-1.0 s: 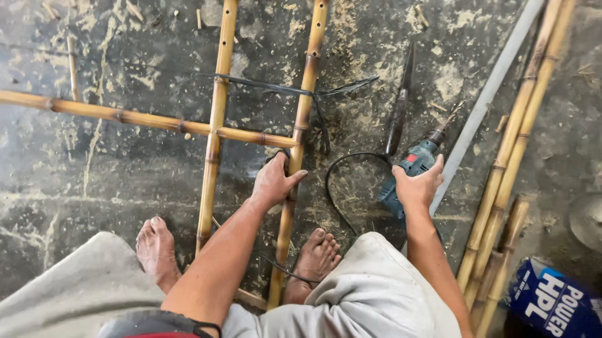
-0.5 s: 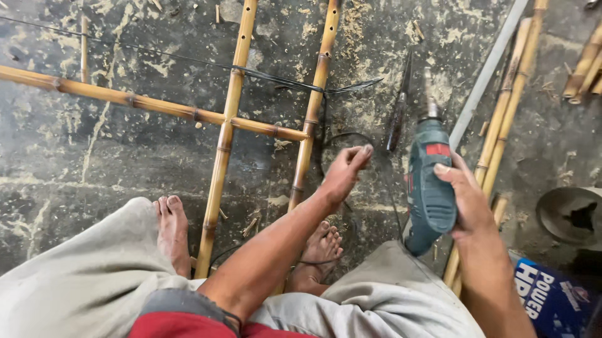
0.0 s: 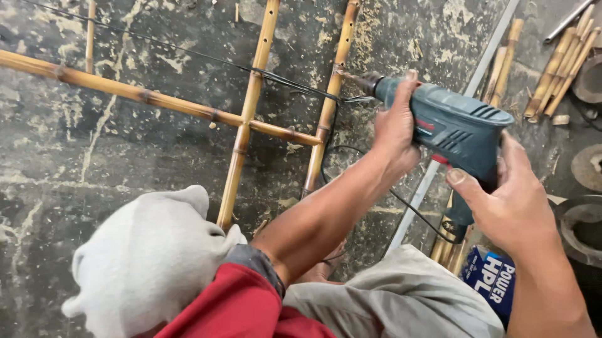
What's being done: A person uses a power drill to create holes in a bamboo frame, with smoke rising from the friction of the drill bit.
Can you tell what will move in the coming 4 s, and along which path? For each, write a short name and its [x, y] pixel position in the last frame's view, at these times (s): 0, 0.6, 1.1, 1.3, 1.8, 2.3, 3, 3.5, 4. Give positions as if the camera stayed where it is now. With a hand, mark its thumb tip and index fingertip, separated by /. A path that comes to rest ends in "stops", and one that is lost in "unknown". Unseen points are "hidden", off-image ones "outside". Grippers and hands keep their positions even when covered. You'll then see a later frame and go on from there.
teal Bosch corded power drill: [448, 122] [440, 91] [431, 88] [428, 88] [427, 89] [428, 67] [421, 62] [419, 64] [411, 61]
left hand: [413, 81]/[416, 97] [407, 57]/[418, 79] [396, 57]/[409, 80] [393, 58]/[407, 82] [392, 59]/[405, 82] [382, 49]/[400, 72] [375, 46]/[394, 67] [371, 47]/[393, 64] [361, 48]/[388, 60]
right hand: [459, 175]/[491, 138] [442, 121]/[457, 116] [433, 114]/[447, 108] [432, 116]/[445, 111] [429, 115]/[443, 109] [430, 89]/[446, 76] [426, 86]/[444, 75] [421, 86]/[445, 73] [412, 82]/[439, 65]

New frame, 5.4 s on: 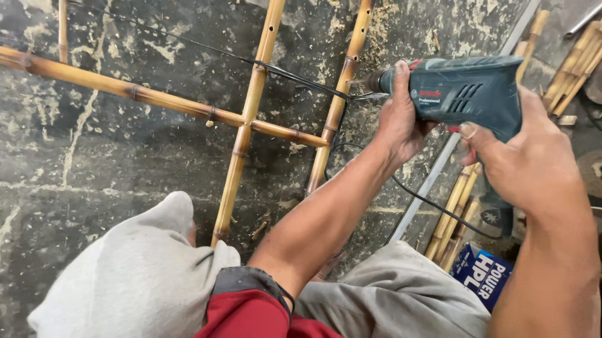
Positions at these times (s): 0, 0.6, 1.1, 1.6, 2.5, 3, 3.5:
teal Bosch corded power drill: [461, 94] [476, 137] [461, 132] [459, 131] [448, 112] [444, 112] [437, 112]
left hand: [404, 67]/[430, 87] [380, 98]/[412, 106] [370, 99]/[414, 100] [369, 97]/[414, 97] [386, 83]/[413, 92] [381, 83]/[405, 89] [377, 83]/[406, 90]
right hand: [471, 131]/[500, 100] [481, 172]/[513, 138] [468, 170]/[492, 135] [465, 166]/[491, 130] [455, 148]/[495, 105] [448, 145]/[492, 102] [443, 145]/[487, 101]

